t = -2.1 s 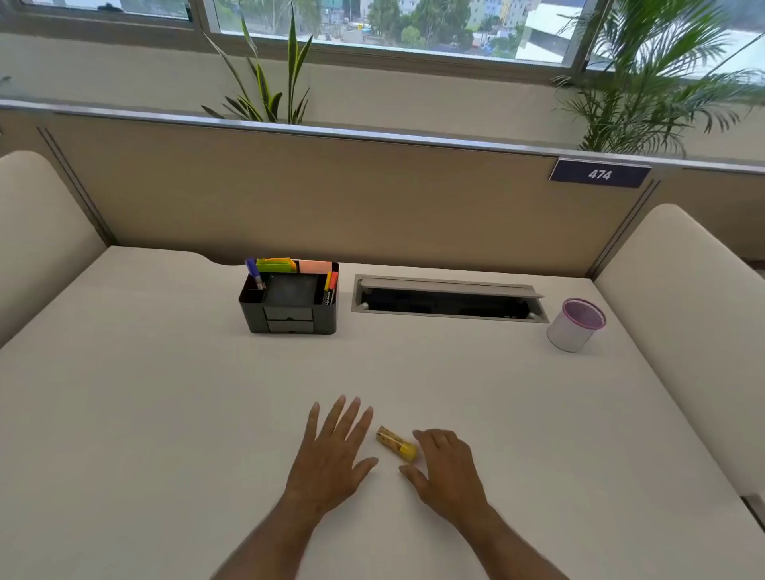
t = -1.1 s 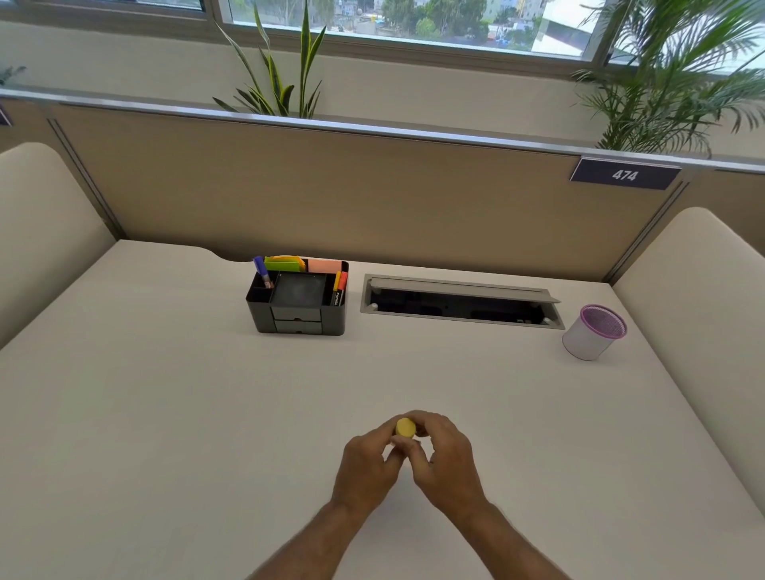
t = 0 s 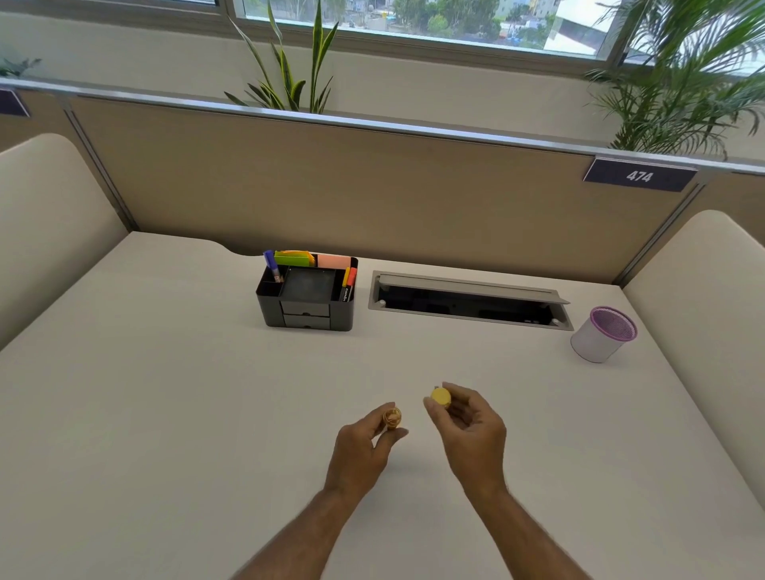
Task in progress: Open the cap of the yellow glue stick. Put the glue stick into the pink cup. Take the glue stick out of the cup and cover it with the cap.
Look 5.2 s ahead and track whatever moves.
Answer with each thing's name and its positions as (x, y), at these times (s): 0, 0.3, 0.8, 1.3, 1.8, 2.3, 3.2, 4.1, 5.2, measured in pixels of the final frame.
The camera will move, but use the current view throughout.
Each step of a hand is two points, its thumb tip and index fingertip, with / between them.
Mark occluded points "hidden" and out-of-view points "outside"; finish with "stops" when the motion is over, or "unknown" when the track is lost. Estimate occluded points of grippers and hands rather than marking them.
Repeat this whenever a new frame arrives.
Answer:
yellow glue stick body: (392, 419) (391, 419) (395, 423) (429, 416) (494, 384) (623, 328) (629, 317) (630, 319) (452, 349)
yellow glue stick cap: (441, 396) (429, 437) (422, 450) stops
left hand: (404, 431)/(395, 404) (404, 432)/(396, 410) (407, 436)/(400, 411) (440, 424)/(436, 406) (499, 397)/(483, 369) (517, 389)/(500, 350) (518, 393)/(504, 354) (519, 393)/(504, 353) (461, 361)/(458, 342)
right hand: (426, 407)/(437, 391) (413, 442)/(426, 428) (402, 465)/(422, 448) (427, 438)/(434, 413) (490, 397)/(498, 379) (617, 340)/(629, 327) (624, 314)/(646, 306) (632, 312)/(647, 307) (470, 359)/(452, 372)

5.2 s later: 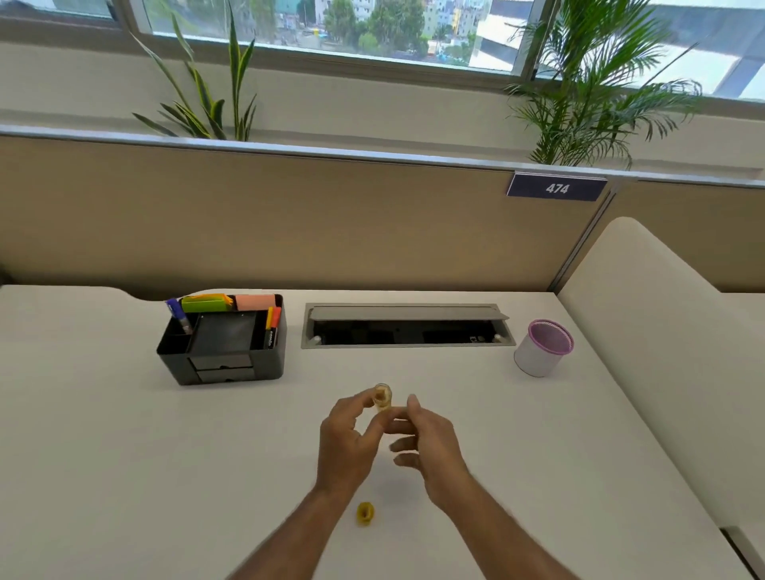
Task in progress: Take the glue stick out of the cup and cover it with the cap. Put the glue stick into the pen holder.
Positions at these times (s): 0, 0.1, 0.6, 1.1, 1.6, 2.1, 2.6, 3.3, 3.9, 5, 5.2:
yellow glue stick body: (382, 398) (356, 416) (316, 489) (324, 503) (321, 518) (321, 522) (327, 522) (327, 518) (291, 472) (163, 336) hidden
yellow glue stick cap: (365, 513) (365, 513) (365, 492) (365, 461) (335, 492) (337, 507) (350, 505) (346, 505) (308, 452) (167, 325) (168, 337)
left hand: (391, 414)/(386, 393) (371, 431)/(364, 412) (335, 510)/(326, 490) (342, 530)/(331, 496) (341, 532)/(331, 499) (342, 531)/(336, 500) (341, 526)/(340, 496) (342, 528)/(337, 501) (314, 494)/(291, 453) (231, 461)/(208, 426) (229, 460)/(206, 423)
right hand: (404, 406)/(386, 423) (383, 444)/(379, 448) (370, 529)/(361, 516) (351, 466)/(364, 458) (327, 505)/(328, 471) (335, 520)/(328, 484) (349, 516)/(343, 480) (344, 516)/(343, 488) (302, 461)/(299, 430) (155, 334)/(172, 329) (156, 346)/(174, 340)

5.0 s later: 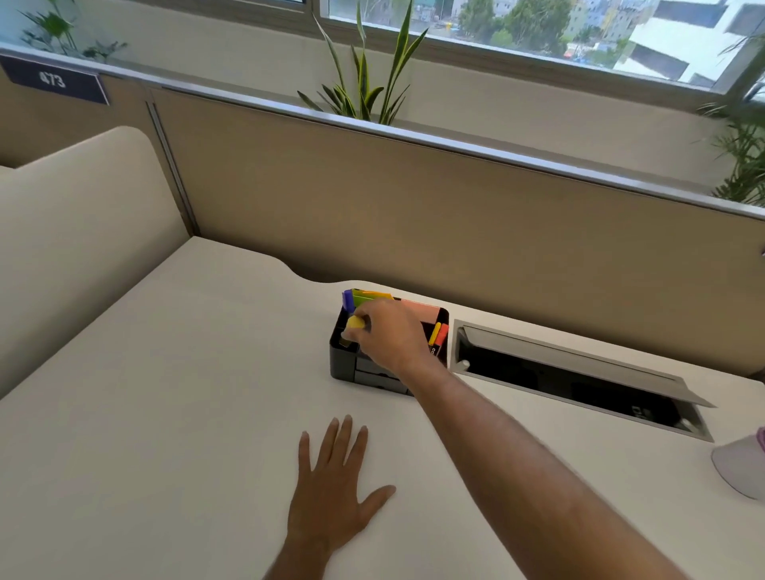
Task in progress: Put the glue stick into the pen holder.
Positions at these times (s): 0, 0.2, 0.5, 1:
yellow glue stick cap: (355, 323) (348, 332) (345, 335) hidden
right hand: (345, 330)/(358, 328) (337, 339)/(353, 337) (329, 342)/(349, 342) (334, 343)/(349, 343)

